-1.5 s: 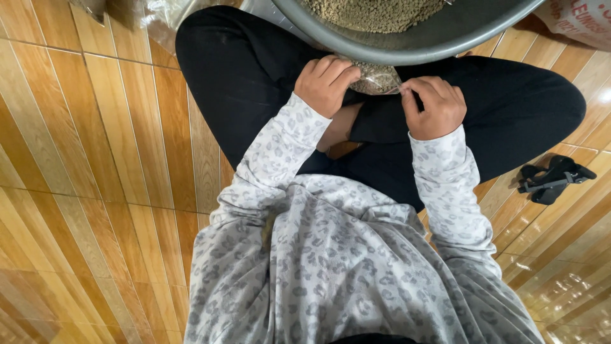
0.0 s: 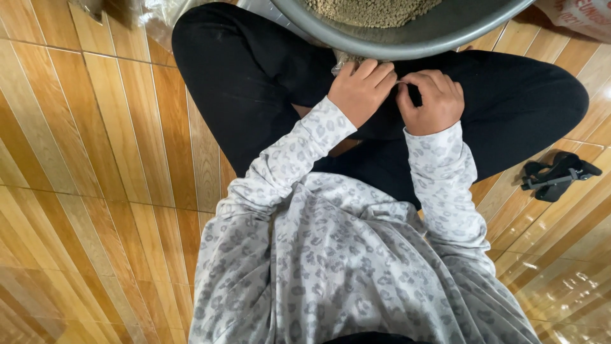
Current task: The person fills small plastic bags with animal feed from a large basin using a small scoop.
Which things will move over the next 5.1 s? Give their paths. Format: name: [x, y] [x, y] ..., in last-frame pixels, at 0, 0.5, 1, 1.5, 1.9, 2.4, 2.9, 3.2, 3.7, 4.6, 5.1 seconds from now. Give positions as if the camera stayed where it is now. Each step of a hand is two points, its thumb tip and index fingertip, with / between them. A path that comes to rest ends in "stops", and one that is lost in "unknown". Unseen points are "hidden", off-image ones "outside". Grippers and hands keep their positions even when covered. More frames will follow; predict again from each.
small clear plastic bag of feed pellets: [361, 63] [362, 62] [363, 63] [377, 68] [379, 67] [382, 68] [383, 68] [382, 69] [385, 73] [382, 71] [385, 75]

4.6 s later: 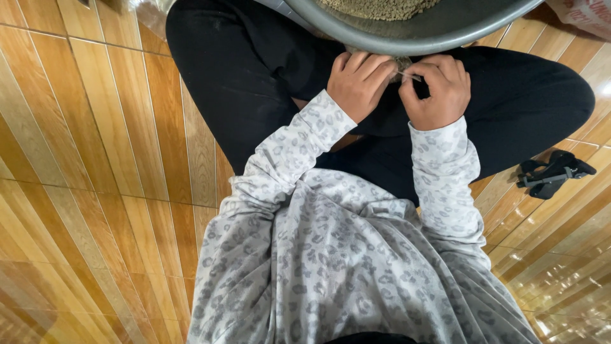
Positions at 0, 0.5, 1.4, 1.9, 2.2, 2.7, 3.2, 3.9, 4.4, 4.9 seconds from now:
left hand: [390, 70]/[393, 62] [387, 83]/[395, 60] [366, 64]/[373, 61] [372, 62]/[372, 59] [385, 71]/[393, 55] [391, 61]/[380, 74] [384, 62]/[386, 70] [385, 69]/[389, 70] [380, 66]/[389, 65] [388, 68]/[378, 75]
right hand: [407, 77]/[409, 73] [412, 75]/[417, 69] [416, 73]/[414, 71] [399, 76]/[406, 59] [408, 71]/[409, 69] [407, 62]/[408, 69] [411, 64]/[409, 66] [398, 76]/[403, 70] [393, 73]/[394, 75] [397, 71]/[395, 74]

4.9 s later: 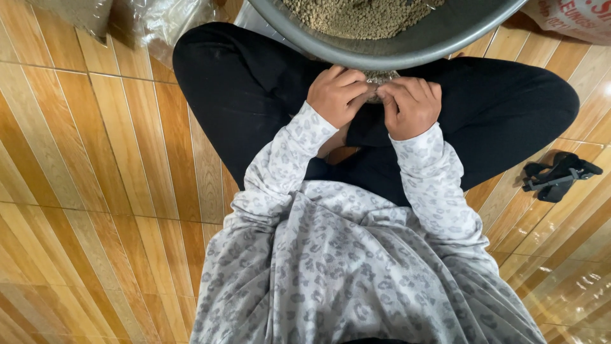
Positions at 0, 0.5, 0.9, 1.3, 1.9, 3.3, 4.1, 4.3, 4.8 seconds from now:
small clear plastic bag of feed pellets: [375, 82] [379, 81] [372, 77] [372, 81] [366, 80] [367, 83] [367, 84] [367, 84] [361, 83]
left hand: [373, 85]/[365, 92] [368, 77]/[370, 81] [362, 82]/[366, 87] [361, 80]/[365, 80] [357, 83]/[359, 86] [359, 86]/[358, 72] [353, 81]/[358, 79] [356, 81]/[359, 77] [359, 89]/[358, 84]
right hand: [382, 87]/[381, 90] [391, 80]/[388, 83] [389, 80]/[387, 83] [386, 78]/[385, 82] [377, 84]/[379, 84] [385, 80]/[382, 81] [385, 80]/[381, 81] [383, 81]/[381, 80] [363, 89]/[369, 84]

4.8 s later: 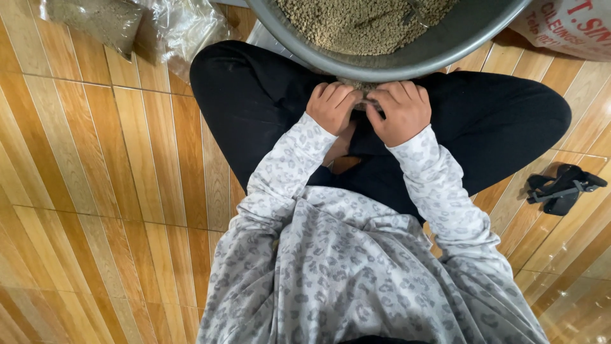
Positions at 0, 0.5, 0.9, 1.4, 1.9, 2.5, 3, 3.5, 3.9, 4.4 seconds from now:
small clear plastic bag of feed pellets: [363, 93] [365, 95] [368, 97] [370, 96] [370, 96] [369, 98] [373, 99] [366, 94] stops
left hand: [360, 97]/[360, 93] [359, 98]/[361, 92] [341, 94]/[359, 91] [355, 95]/[358, 90] [350, 91]/[358, 90] [350, 94]/[356, 91] [374, 108]/[366, 93] [388, 107]/[382, 101] [387, 102]/[382, 106] [389, 104]/[386, 106]
right hand: [365, 98]/[371, 94] [372, 97]/[383, 96] [380, 96]/[388, 98] [381, 102]/[388, 99] [385, 103]/[391, 96] [399, 107]/[401, 105] [398, 107]/[399, 107] [393, 106]/[395, 109] stops

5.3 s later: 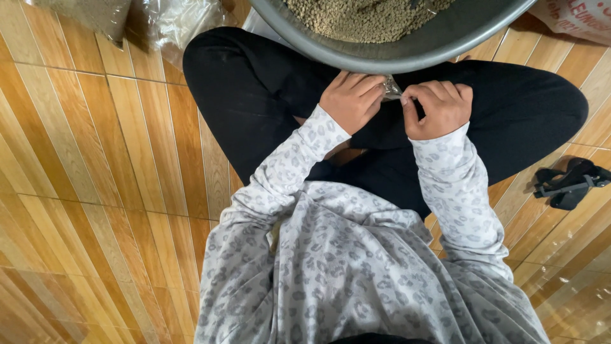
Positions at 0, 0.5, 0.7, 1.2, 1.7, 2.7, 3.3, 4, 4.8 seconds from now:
left hand: [387, 91]/[384, 86] [383, 93]/[381, 85] [384, 93]/[382, 87] [375, 96]/[377, 90] [371, 96]/[371, 93] [375, 88]/[374, 87] [361, 94]/[362, 86] [361, 91]/[361, 85] [363, 94]/[365, 89]
right hand: [409, 96]/[407, 97] [401, 99]/[402, 96] [389, 96]/[392, 92] [392, 93]/[392, 90] [392, 93]/[393, 93] [379, 97]/[383, 90] [381, 94]/[381, 88] stops

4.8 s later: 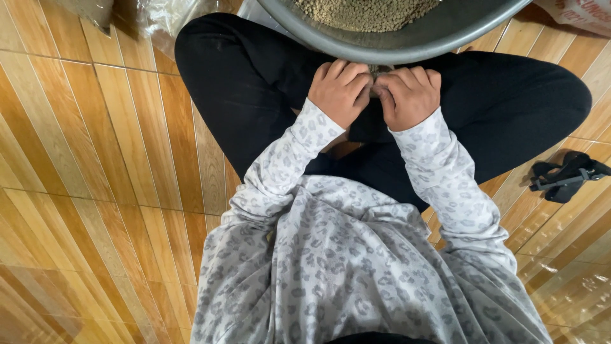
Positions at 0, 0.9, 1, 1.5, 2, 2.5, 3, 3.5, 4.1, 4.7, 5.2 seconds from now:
left hand: [364, 87]/[366, 82] [357, 83]/[358, 76] [357, 84]/[358, 75] [355, 77]/[356, 70] [344, 75]/[348, 69] [339, 73]/[342, 68] [359, 89]/[362, 79] [357, 84]/[359, 80] [359, 85]/[361, 78] [361, 86]/[360, 87] [362, 87]/[364, 84]
right hand: [381, 85]/[379, 81] [383, 85]/[384, 83] [383, 85]/[384, 83] [387, 84]/[386, 82] [388, 83]/[387, 84] [391, 83]/[389, 85] [385, 88]/[386, 86] [392, 92]/[396, 86] [395, 88]/[394, 87] [385, 91]/[387, 87] [384, 91]/[386, 91]

